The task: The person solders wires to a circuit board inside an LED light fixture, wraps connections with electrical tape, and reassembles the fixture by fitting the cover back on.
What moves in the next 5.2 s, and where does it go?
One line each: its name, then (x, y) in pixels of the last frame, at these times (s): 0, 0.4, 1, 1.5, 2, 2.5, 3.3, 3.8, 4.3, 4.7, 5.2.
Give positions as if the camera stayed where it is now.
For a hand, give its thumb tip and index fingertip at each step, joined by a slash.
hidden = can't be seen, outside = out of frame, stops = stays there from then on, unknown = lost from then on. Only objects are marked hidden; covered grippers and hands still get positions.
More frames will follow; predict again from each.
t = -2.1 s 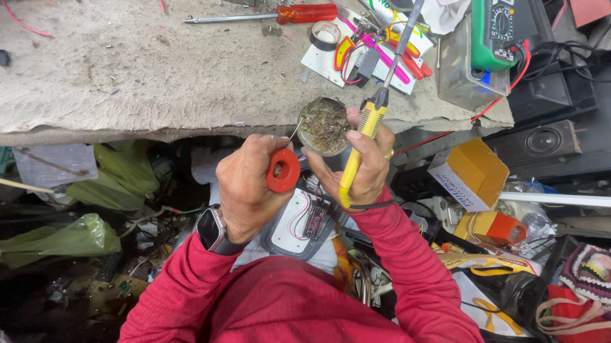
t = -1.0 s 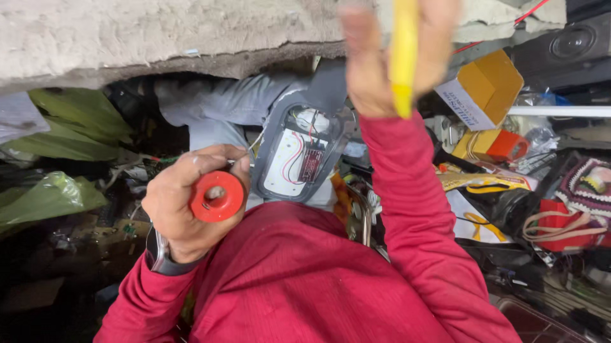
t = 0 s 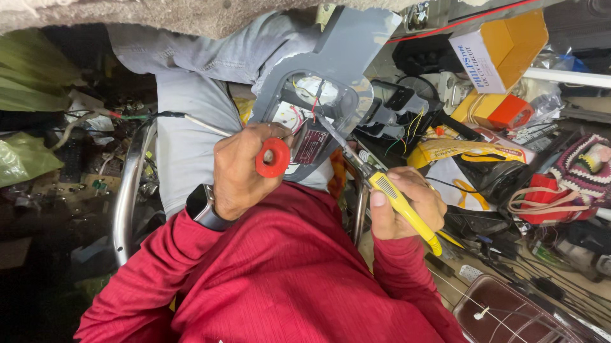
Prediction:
yellow soldering iron: (382, 183) (377, 182) (372, 180) (367, 179) (365, 178) (364, 178) (366, 182) (391, 195) (484, 218) (579, 159) (571, 69)
red solder wire spool: (272, 157) (271, 156) (271, 155) (273, 154) (274, 153) (274, 152) (270, 151) (245, 156) hidden hidden hidden
left hand: (289, 141)/(272, 133) (290, 141)/(273, 133) (288, 139)/(271, 131) (289, 139)/(273, 128) (292, 138)/(274, 129) (292, 136)/(274, 126) (287, 135)/(272, 125) (271, 124)/(246, 122) (97, 55)/(67, 58) (137, 105)/(123, 109) (131, 123)/(126, 127)
right hand: (378, 189)/(395, 178) (376, 189)/(392, 177) (374, 187)/(390, 176) (370, 187)/(387, 177) (368, 188)/(387, 176) (366, 190)/(384, 177) (368, 191)/(386, 179) (381, 197)/(398, 185) (456, 223)/(468, 208) (568, 166)/(559, 158) (567, 33)/(546, 35)

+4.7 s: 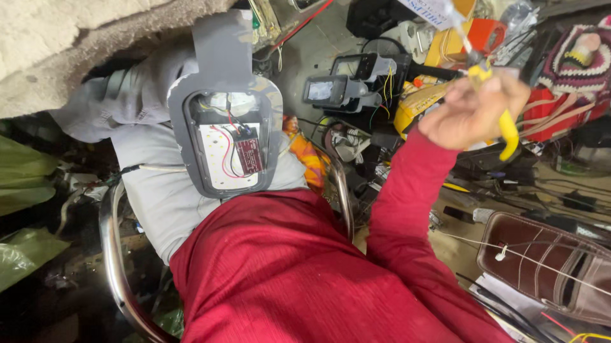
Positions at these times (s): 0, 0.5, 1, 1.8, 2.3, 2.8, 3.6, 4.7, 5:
yellow soldering iron: (482, 76) outside outside stops
dark red LED driver with wires: (248, 154) (248, 154) (248, 154) (265, 142) (263, 141) (256, 142) (254, 149) (250, 147) (249, 144)
left hand: (69, 165)/(55, 172) (67, 182)/(65, 188) unknown
right hand: (497, 86)/(490, 80) outside (353, 116)/(364, 112) (251, 153)/(278, 108) (255, 156)/(283, 112) (256, 150)/(277, 111) (253, 118)/(256, 110) (253, 114)/(255, 107) (253, 113)/(255, 106)

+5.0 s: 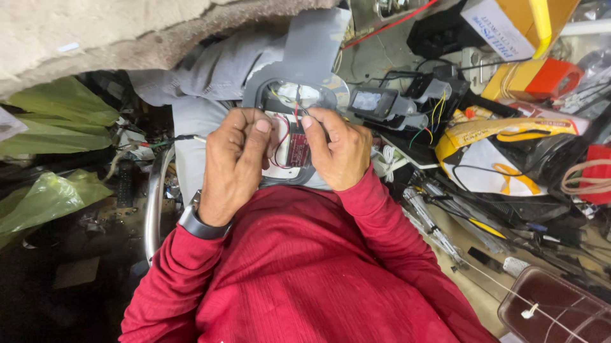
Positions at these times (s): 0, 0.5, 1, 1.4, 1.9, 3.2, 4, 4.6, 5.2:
black electrical tape roll: hidden hidden hidden hidden outside (310, 182) (340, 138) (332, 144) (330, 145)
dark red LED driver with wires: (297, 149) (302, 148) (299, 145) (296, 141) (301, 151) (301, 151) (307, 154) (299, 168) (298, 169)
left hand: (266, 121)/(272, 126) (294, 120)/(284, 118) (289, 115)/(282, 113) (284, 115)/(278, 111) (263, 126)/(253, 107) (289, 174)/(286, 169) (317, 162)/(294, 140) (306, 175)/(273, 123) (301, 178)/(286, 116)
right hand: (308, 120)/(311, 114) (307, 121)/(306, 114) (304, 119)/(305, 111) (296, 10)/(306, 0) outside (305, 206)/(322, 192) (348, 152)/(346, 148) (350, 143)/(341, 148) (351, 137)/(338, 142)

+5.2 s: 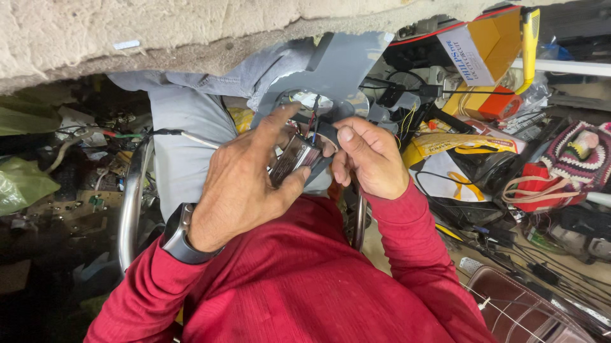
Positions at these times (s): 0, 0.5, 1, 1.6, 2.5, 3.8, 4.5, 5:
black electrical tape roll: (326, 136) (325, 146) (347, 163) (340, 164) (347, 171) hidden hidden hidden
strip of black tape: hidden hidden hidden hidden (308, 169) (263, 182) (314, 148) (322, 117)
dark red LED driver with wires: (293, 160) (301, 165) (295, 159) (314, 150) (314, 150) (314, 150) (314, 150) (307, 147)
left hand: (300, 171)/(291, 102) (290, 175)/(285, 111) (300, 175)/(291, 130) (314, 167)/(311, 162) (270, 157)/(269, 159) (249, 188)/(242, 186) (298, 150)/(292, 128) (325, 161)/(294, 129)
right hand: (349, 130)/(334, 134) (343, 144)/(331, 145) (360, 175)/(356, 169) (332, 183)/(358, 160) (340, 189)/(365, 146) outside (327, 154)/(331, 156) (333, 126)/(334, 128)

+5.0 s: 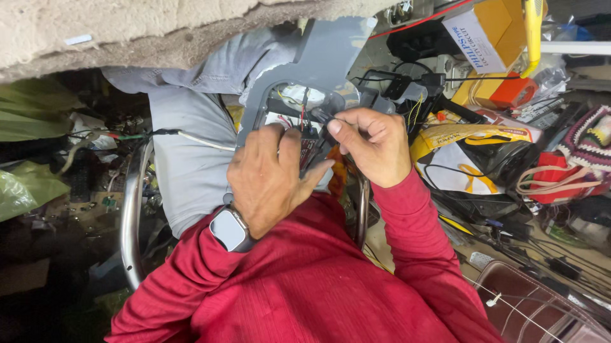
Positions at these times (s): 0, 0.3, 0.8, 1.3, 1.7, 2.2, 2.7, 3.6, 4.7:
left hand: (326, 161)/(293, 129) (306, 160)/(284, 121) (304, 164)/(281, 114) (303, 163)/(294, 112) (305, 162)/(296, 117) (311, 135)/(294, 115) (304, 116)/(294, 119) (310, 114)/(310, 107) (309, 115)/(310, 117)
right hand: (334, 125)/(335, 126) (336, 128)/(335, 132) (333, 126)/(331, 135) (328, 121)/(326, 130) (334, 116)/(327, 124) (333, 116)/(330, 126) (326, 115)/(327, 122) (324, 115)/(327, 118) (321, 109)/(330, 108)

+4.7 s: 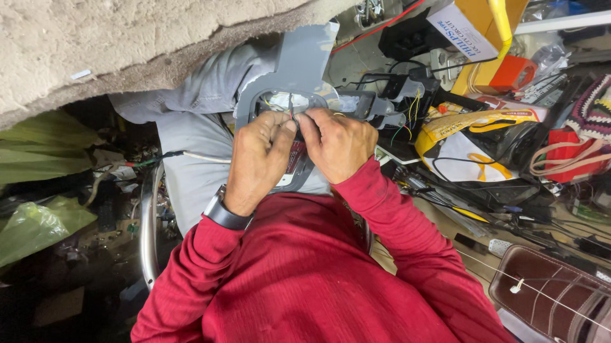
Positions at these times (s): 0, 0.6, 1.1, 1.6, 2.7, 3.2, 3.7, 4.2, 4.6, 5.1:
strip of black tape: (295, 118) (302, 121) (301, 127) (288, 127) (300, 128) (297, 134) (297, 141) (307, 135) stops
dark red LED driver with wires: (295, 155) (291, 156) (293, 157) (291, 154) (300, 154) (302, 155) (305, 158) stops
left hand: (290, 124)/(292, 127) (285, 120)/(287, 127) (285, 121)/(291, 127) (280, 153)/(281, 131) (293, 139)/(278, 87) (296, 142)/(287, 99) (281, 155)/(298, 142) (280, 151)/(304, 133) (296, 145)/(304, 135) (302, 138)/(304, 125)
right hand: (301, 118)/(310, 116) (323, 121)/(346, 90) (308, 148)/(321, 128) (297, 122)/(311, 108) (331, 138)/(326, 112) (323, 141)/(327, 114) (313, 138)/(329, 112) (313, 139)/(325, 117) (309, 142)/(322, 122) (314, 135)/(336, 118)

